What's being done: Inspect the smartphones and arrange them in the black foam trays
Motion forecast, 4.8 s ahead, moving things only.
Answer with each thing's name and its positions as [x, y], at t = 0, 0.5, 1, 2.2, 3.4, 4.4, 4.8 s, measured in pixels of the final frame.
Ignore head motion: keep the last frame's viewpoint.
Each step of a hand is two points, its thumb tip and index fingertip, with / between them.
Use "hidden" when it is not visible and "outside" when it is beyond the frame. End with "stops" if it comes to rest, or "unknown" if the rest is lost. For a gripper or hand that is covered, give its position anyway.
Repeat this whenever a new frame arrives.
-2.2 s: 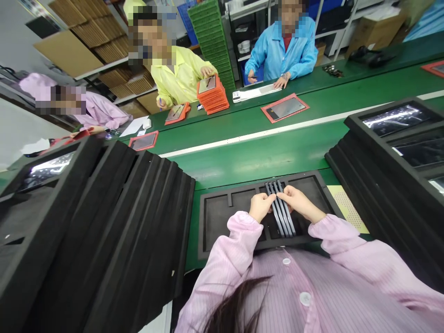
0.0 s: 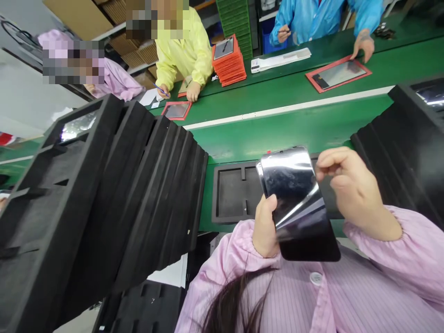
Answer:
dark smartphone: [300, 203] [352, 175] [344, 161] stops
dark smartphone: hidden [289, 209] [323, 220] [303, 210] [290, 222] [298, 190] [302, 180]
dark smartphone: hidden hidden hidden hidden hidden [277, 203] [305, 212]
dark smartphone: hidden hidden hidden hidden hidden [254, 179] [281, 187]
right hand: [316, 173]/[317, 175] [363, 160]/[353, 158] [338, 152]/[325, 153] [329, 258]/[315, 258] [279, 177]/[292, 182] [297, 178]/[308, 180] [326, 164]/[318, 171]

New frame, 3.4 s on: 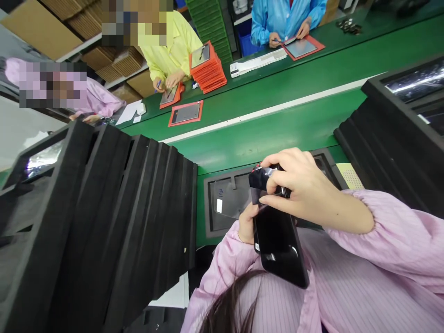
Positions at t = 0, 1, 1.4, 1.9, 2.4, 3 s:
dark smartphone: [279, 236] [288, 194] [289, 186] [290, 169] stops
dark smartphone: hidden [265, 216] [289, 229] [277, 224] [280, 220] [265, 194]
dark smartphone: hidden [240, 194] [266, 201] [245, 191] [233, 201] [222, 210]
left hand: [262, 203]/[268, 203] [262, 223]/[257, 206] [285, 238]/[284, 214] [270, 241]/[267, 215] [260, 200]/[266, 193] [219, 206]/[217, 203]
right hand: [261, 193]/[275, 196] [285, 183]/[296, 184] [302, 180]/[297, 185] [313, 302]/[287, 289] [277, 181]/[290, 192] [265, 186]/[277, 190]

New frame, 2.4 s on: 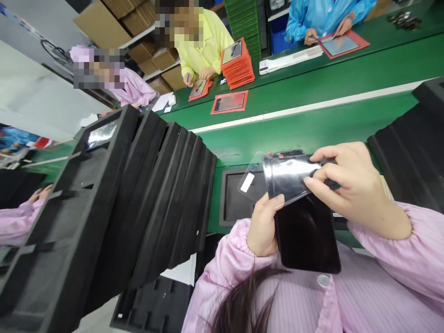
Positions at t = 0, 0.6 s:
dark smartphone: [304, 215] [286, 191]
dark smartphone: [255, 191] [242, 199]
left hand: [286, 192]/[291, 188] [240, 194]/[237, 192]
right hand: [306, 177]/[319, 189] [287, 183]/[299, 189]

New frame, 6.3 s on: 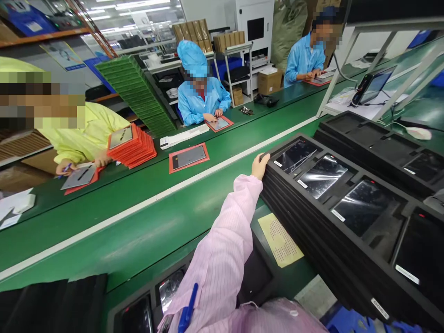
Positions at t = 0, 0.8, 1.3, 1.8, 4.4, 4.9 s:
black foam tray: [350, 196] [298, 180] stops
smartphone with blue camera rings: [133, 316] [133, 332] outside outside outside outside
left hand: [268, 155]/[267, 155] [154, 258]/[156, 249] outside/[135, 328] outside unknown

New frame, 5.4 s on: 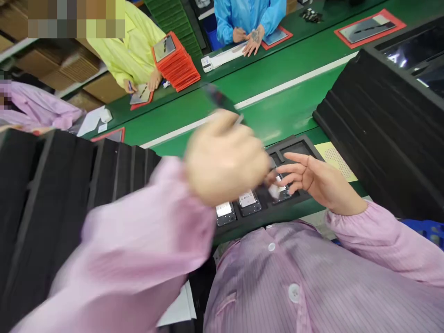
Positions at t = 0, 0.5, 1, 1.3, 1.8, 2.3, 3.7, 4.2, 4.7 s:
black foam tray: [267, 188] [267, 188] [267, 179] [259, 181] [261, 181] [264, 177] [269, 179] stops
smartphone with blue camera rings: [224, 212] [224, 212] [224, 212] [224, 212] [224, 212] [224, 212] hidden hidden [281, 183]
smartphone with gold camera rings: [248, 201] [248, 201] [248, 201] [248, 201] [248, 201] [248, 201] hidden hidden [280, 178]
smartphone with gold camera rings: [278, 185] [278, 185] [278, 185] [278, 185] [278, 185] [278, 185] hidden hidden [278, 172]
smartphone with glossy screen film: [225, 106] [303, 164] [284, 160] [278, 160] [280, 158] [281, 154] hidden hidden [300, 166]
left hand: [294, 159]/[279, 173] [220, 210]/[217, 199] [222, 232]/[222, 224] [219, 228]/[221, 220] [227, 210]/[225, 200] [243, 199]/[244, 192] [234, 196]/[234, 191] [255, 183]/[241, 178] [294, 189]/[272, 172]
right hand: [304, 160]/[287, 159] [311, 166]/[311, 155] [294, 176]/[294, 171] [296, 177]/[296, 170] [297, 176]/[294, 170] [293, 172]/[292, 168] [244, 190]/[249, 191] unknown

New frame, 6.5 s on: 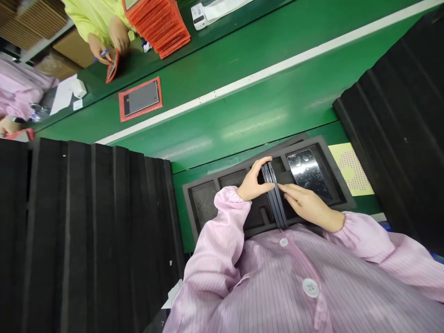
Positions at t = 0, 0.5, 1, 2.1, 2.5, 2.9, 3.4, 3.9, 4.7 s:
smartphone with blue camera rings: [273, 197] [270, 190] [283, 200] [290, 218] [292, 216] [276, 199] [272, 194] stops
smartphone with gold camera rings: [276, 195] [273, 189] [282, 195] [288, 212] [290, 209] [279, 197] [276, 192] stops
smartphone with gold camera rings: [280, 194] [276, 188] [281, 189] [286, 203] [288, 201] [283, 195] [281, 191] stops
left hand: [276, 181]/[272, 160] [263, 158]/[267, 156] [284, 210]/[273, 187] [281, 210]/[275, 199] [279, 209]/[277, 195] [278, 192]/[282, 200] [269, 183]/[264, 197] [269, 184]/[263, 197] [267, 171]/[261, 189]
right hand: [286, 194]/[272, 187] [282, 207]/[269, 212] [286, 204]/[286, 189] [291, 219]/[291, 206] [289, 219]/[290, 206] [291, 223]/[291, 213] [273, 183]/[282, 188] [266, 183]/[282, 187] [268, 170]/[277, 182]

